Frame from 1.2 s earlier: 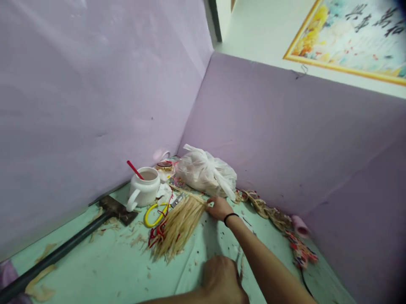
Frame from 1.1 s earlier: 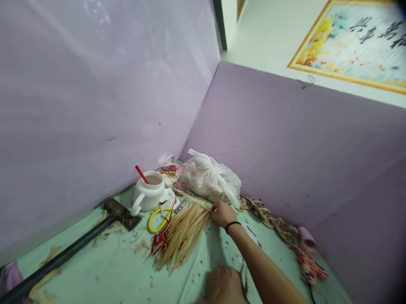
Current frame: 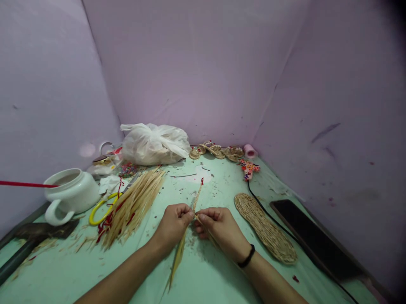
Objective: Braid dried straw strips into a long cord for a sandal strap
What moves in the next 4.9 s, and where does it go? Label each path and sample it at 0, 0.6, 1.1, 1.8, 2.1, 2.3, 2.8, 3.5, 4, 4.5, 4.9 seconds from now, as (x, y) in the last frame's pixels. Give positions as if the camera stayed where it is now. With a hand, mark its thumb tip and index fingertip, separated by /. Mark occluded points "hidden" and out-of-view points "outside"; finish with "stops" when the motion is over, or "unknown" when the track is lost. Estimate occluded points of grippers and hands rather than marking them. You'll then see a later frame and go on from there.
braided straw cord with red tie: (193, 211) (196, 211) (196, 212) (197, 212) (197, 210) (198, 211) (189, 216) (187, 210) (185, 203) (186, 208) (184, 211)
dried straw strip: (214, 241) (222, 251) hidden hidden hidden hidden hidden hidden hidden hidden hidden
left hand: (195, 213)/(193, 221) (198, 214)/(194, 222) (196, 215)/(194, 224) (191, 216)/(192, 221) (194, 231)/(200, 231) (196, 222)/(199, 227) (190, 222)/(187, 226) (187, 216)/(186, 221) (185, 213)/(184, 219) (188, 216)/(185, 218) (187, 220)/(181, 222)
right hand: (195, 215)/(194, 220) (196, 216)/(196, 222) (196, 218)/(198, 223) (197, 213)/(198, 218) (196, 213)/(199, 218) (196, 213)/(200, 219) (190, 222)/(195, 227) (188, 220)/(187, 222) (181, 212)/(191, 215) (185, 214)/(195, 218) (183, 219)/(193, 221)

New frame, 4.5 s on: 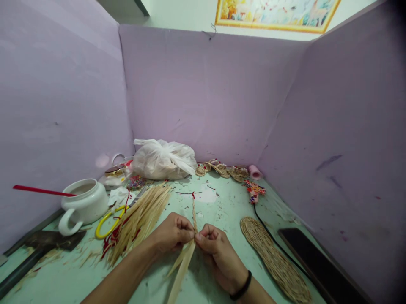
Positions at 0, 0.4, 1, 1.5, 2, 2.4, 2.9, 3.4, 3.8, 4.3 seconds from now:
braided straw cord with red tie: (195, 228) (193, 231) (193, 232) (196, 229) (198, 230) (196, 231) (194, 234) (190, 236) (198, 230) (198, 234)
left hand: (197, 237)/(193, 239) (196, 242)/(189, 243) (193, 243)/(191, 247) (194, 246)/(195, 249) (193, 226)/(196, 229) (194, 242)/(196, 247) (191, 235)/(192, 239) (191, 235)/(192, 237) (197, 238)/(197, 245) (196, 241)/(193, 249)
right hand: (194, 235)/(204, 240) (192, 239)/(201, 243) (190, 242)/(194, 248) (195, 238)/(196, 242) (196, 232)/(198, 240) (194, 235)/(195, 242) (199, 238)/(195, 245) (194, 245)/(194, 257) (196, 235)/(199, 242) (198, 236)/(202, 244)

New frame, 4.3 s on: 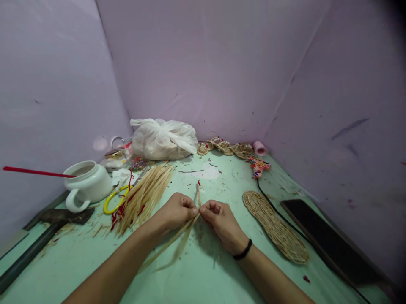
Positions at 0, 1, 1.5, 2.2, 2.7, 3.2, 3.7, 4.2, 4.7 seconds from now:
braided straw cord with red tie: (200, 207) (204, 205) (196, 209) (196, 207) (208, 213) (218, 221) (218, 215) (219, 217) (214, 211)
left hand: (198, 213)/(195, 220) (198, 209)/(202, 209) (194, 215)/(193, 217) (195, 211)/(192, 212) (206, 217)/(202, 225) (208, 236)/(205, 242) (212, 233)/(207, 238) (211, 234)/(207, 238) (216, 221)/(207, 228)
right hand: (199, 209)/(204, 216) (201, 204)/(204, 210) (196, 208)/(198, 216) (197, 225)/(193, 231) (221, 186)/(219, 191) (224, 191)/(225, 195) (225, 185)/(228, 190) (226, 184)/(228, 190) (226, 180)/(220, 191)

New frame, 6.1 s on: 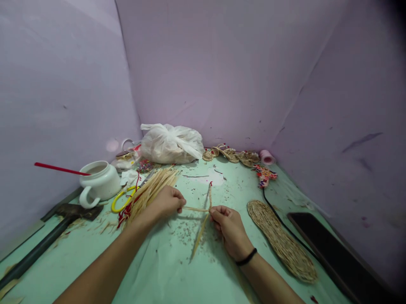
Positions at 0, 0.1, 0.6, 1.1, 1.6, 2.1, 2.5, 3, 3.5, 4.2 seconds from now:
dried straw strip: hidden hidden hidden (166, 211) (195, 215) (192, 218) (194, 221) (197, 226) (182, 255) (180, 259)
left hand: (183, 202)/(183, 206) (173, 191)/(173, 194) (158, 185)/(158, 186) (167, 204)/(167, 208) (195, 208)/(192, 209) (190, 205)/(187, 205) (201, 211)/(201, 216) (203, 214)/(203, 217) (203, 216)/(201, 222) (202, 216)/(201, 221)

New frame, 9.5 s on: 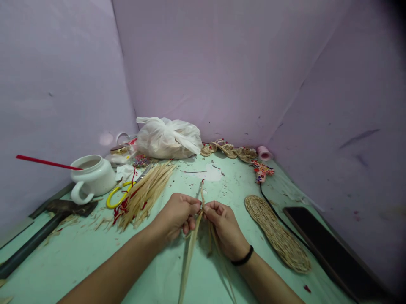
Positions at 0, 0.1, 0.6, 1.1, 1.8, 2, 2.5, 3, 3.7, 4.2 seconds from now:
braided straw cord with red tie: (203, 204) (203, 205) (200, 207) (199, 206) (210, 212) (216, 217) (225, 229) (212, 209) (211, 209) (205, 207)
left hand: (200, 205)/(203, 209) (203, 209)/(205, 215) (198, 216)/(198, 218) (199, 212)/(199, 215) (206, 219)/(204, 226) (208, 228)/(206, 234) (213, 249)/(208, 252) (217, 218)/(207, 225) (219, 218)/(207, 225) (206, 215)/(201, 221)
right hand: (203, 206)/(205, 212) (202, 206)/(204, 213) (202, 209)/(202, 216) (204, 216)/(200, 222) (219, 193)/(217, 199) (227, 191)/(224, 194) (230, 189)/(229, 196) (231, 181)/(219, 192) (217, 194)/(217, 198) (203, 212)/(206, 224)

